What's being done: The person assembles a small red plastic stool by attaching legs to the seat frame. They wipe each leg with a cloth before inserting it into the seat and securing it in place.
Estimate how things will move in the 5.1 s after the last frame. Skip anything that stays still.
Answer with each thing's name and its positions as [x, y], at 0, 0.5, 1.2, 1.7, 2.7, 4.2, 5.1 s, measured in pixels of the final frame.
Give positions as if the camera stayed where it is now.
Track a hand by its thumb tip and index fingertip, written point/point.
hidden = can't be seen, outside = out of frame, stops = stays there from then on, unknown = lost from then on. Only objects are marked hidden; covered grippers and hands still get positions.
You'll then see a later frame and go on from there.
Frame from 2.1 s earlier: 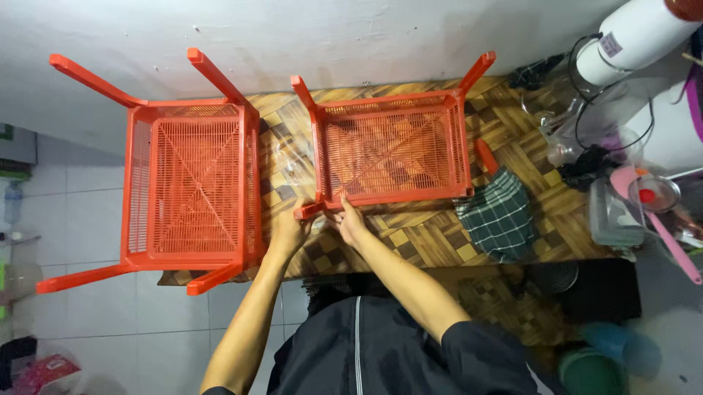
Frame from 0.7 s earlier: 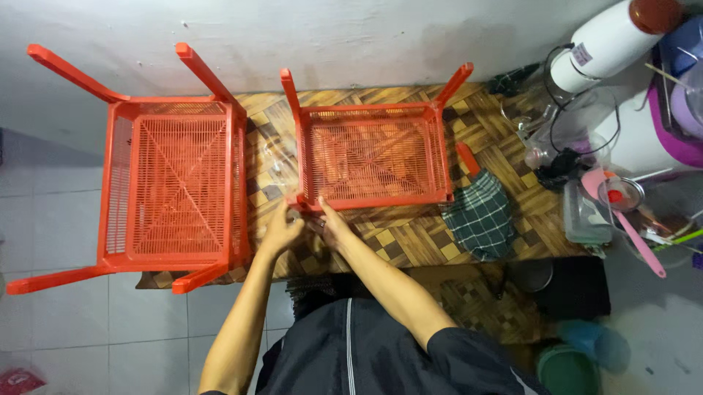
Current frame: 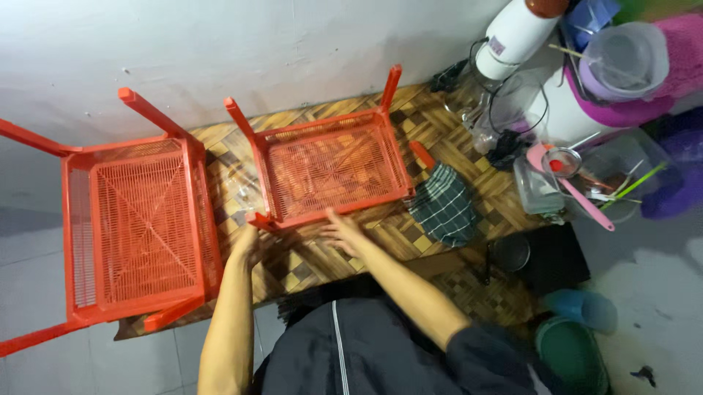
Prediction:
small red plastic seat frame with attached legs: [332, 170] [312, 185] [316, 187] [317, 183] [309, 184] stops
red plastic stool leg: [427, 160] [427, 160] [427, 160] [427, 160] [427, 160] [265, 151] [300, 169]
dark green checkered cloth: [444, 205] [444, 205] [444, 205] [444, 205] [429, 208] [382, 193] [390, 162]
left hand: [261, 213]/[270, 216] [243, 220]/[251, 230] [213, 244]/[234, 234] [240, 226]/[251, 229] [234, 231]/[246, 233] [271, 152]/[279, 141] [285, 169]/[310, 162]
right hand: [330, 212]/[327, 218] [387, 203]/[382, 207] [386, 204]/[382, 209] [390, 201]/[387, 204] [427, 185]/[444, 161] [402, 155]/[403, 158] [406, 155]/[402, 150]

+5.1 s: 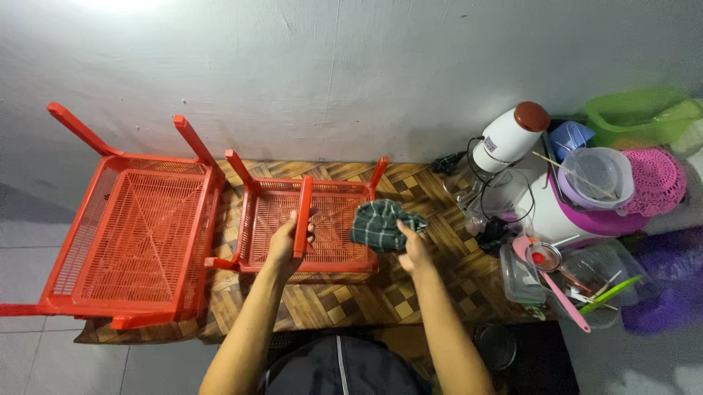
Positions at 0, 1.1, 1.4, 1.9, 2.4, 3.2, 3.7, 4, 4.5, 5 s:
red plastic stool leg: [303, 216] [300, 217] [321, 215] [355, 217] [310, 233] [282, 250] [277, 248] [288, 249] [288, 243] [290, 233]
dark green checkered cloth: [383, 225] [350, 212] [381, 216] [366, 226] [324, 225] [283, 244] [279, 248] [302, 230] [298, 232] [309, 211]
left hand: [292, 211]/[315, 209] [295, 210]/[316, 211] [320, 209]/[338, 211] [354, 217]/[368, 221] [306, 223]/[320, 229] [270, 243]/[284, 244] [268, 243]/[283, 244] [273, 245]/[287, 241] [274, 246]/[286, 250] [268, 261]/[277, 243]
right hand: [398, 222]/[395, 218] [365, 208]/[359, 201] [395, 212]/[391, 205] [353, 265]/[355, 242] [330, 250]/[322, 234] [275, 281]/[271, 257] [276, 269]/[269, 260] [295, 248]/[284, 238] [302, 250]/[290, 238] [306, 226]/[300, 213]

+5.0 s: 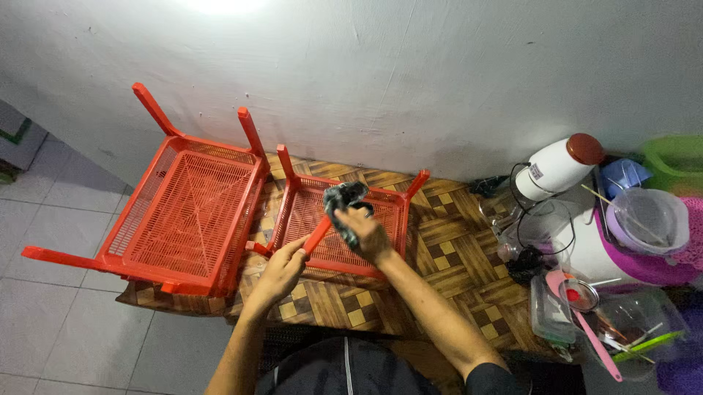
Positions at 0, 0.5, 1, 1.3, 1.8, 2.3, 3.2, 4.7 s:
red plastic stool leg: [322, 229] [317, 233] [314, 238] [307, 220] [312, 233] [309, 223] [294, 211] [299, 228]
dark green checkered cloth: [347, 208] [320, 249] [354, 215] [345, 217] [343, 217] [334, 215] [357, 239] [342, 213]
left hand: [303, 251]/[313, 235] [304, 241]/[320, 241] [297, 238]/[309, 244] [292, 227]/[306, 228] [298, 233]/[309, 240] [299, 223]/[307, 223] [288, 216]/[296, 215] [314, 232]/[312, 223]
right hand: [342, 223]/[338, 210] [309, 280]/[303, 258] [353, 222]/[347, 210] [347, 228]/[344, 212] [325, 231]/[317, 219] [327, 235]/[322, 215] [378, 220]/[376, 227] [347, 236]/[342, 215]

